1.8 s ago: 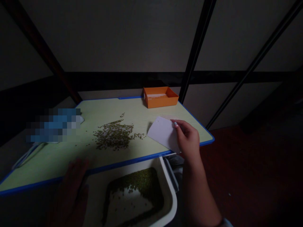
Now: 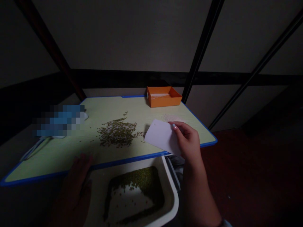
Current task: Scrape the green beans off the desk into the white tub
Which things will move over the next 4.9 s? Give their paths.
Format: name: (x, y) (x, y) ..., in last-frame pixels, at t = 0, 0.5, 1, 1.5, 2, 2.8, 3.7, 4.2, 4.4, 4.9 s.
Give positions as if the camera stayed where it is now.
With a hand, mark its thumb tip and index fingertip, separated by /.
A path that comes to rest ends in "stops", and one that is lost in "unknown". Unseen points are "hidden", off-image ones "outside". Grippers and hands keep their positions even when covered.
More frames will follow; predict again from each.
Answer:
white plastic scraper: (162, 136) (161, 134) (155, 137) (154, 142) (158, 135) (165, 131) (160, 134) (161, 135) (159, 135) (160, 133)
right hand: (173, 126)/(169, 125) (172, 126)/(168, 124) (166, 127)/(161, 126) (166, 131)/(160, 128) (169, 129)/(164, 127) (176, 125)/(172, 122) (172, 126)/(167, 125) stops

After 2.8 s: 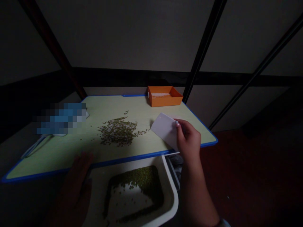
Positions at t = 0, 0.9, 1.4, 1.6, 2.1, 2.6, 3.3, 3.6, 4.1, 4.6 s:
white plastic scraper: (166, 131) (161, 133) (161, 134) (160, 135) (161, 132) (159, 135) (158, 134) (161, 133) (157, 135) (156, 137)
right hand: (177, 125)/(173, 122) (173, 125)/(167, 124) (174, 125)/(169, 125) (172, 125)/(166, 126) (173, 124)/(168, 124) (171, 126)/(165, 126) (170, 126)/(165, 125) (173, 125)/(168, 125) (170, 126)/(164, 126) (168, 127)/(162, 127)

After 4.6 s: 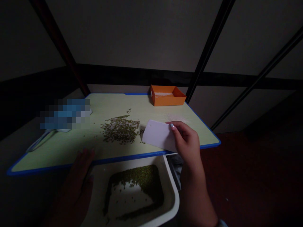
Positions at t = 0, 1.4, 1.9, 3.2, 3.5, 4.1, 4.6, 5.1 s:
white plastic scraper: (159, 136) (147, 140) (159, 141) (161, 138) (172, 131) (165, 132) (165, 130) (161, 135)
right hand: (172, 126)/(166, 126) (158, 133)/(151, 130) (174, 135)/(168, 134) (177, 148)/(165, 144) (184, 139)/(176, 134) (177, 141)/(169, 133) (176, 139)/(168, 132) (176, 144)/(166, 137)

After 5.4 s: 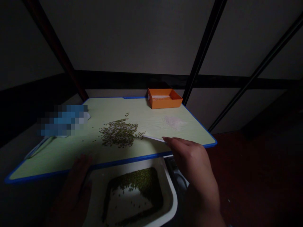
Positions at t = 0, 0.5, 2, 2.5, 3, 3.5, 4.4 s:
white plastic scraper: (156, 139) (161, 138) (158, 144) (156, 146) (153, 147) (151, 153) (152, 140)
right hand: (171, 146)/(161, 140) (176, 144)/(166, 137) (177, 152)/(162, 148) (173, 152)/(161, 150) (168, 152)/(158, 151) (166, 157)/(152, 154) (166, 153)/(157, 142)

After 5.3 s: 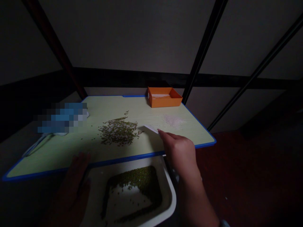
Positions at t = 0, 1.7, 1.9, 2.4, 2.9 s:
white plastic scraper: (153, 130) (154, 120) (152, 124) (147, 122) (134, 121)
left hand: (87, 180)/(86, 159) (92, 184)/(94, 159) (89, 183)/(95, 160) (100, 179)/(97, 156) (109, 177)/(106, 155)
right hand: (167, 140)/(158, 131) (161, 115)/(149, 112) (162, 119)/(153, 121) (156, 119)/(148, 116) (143, 116)/(136, 116)

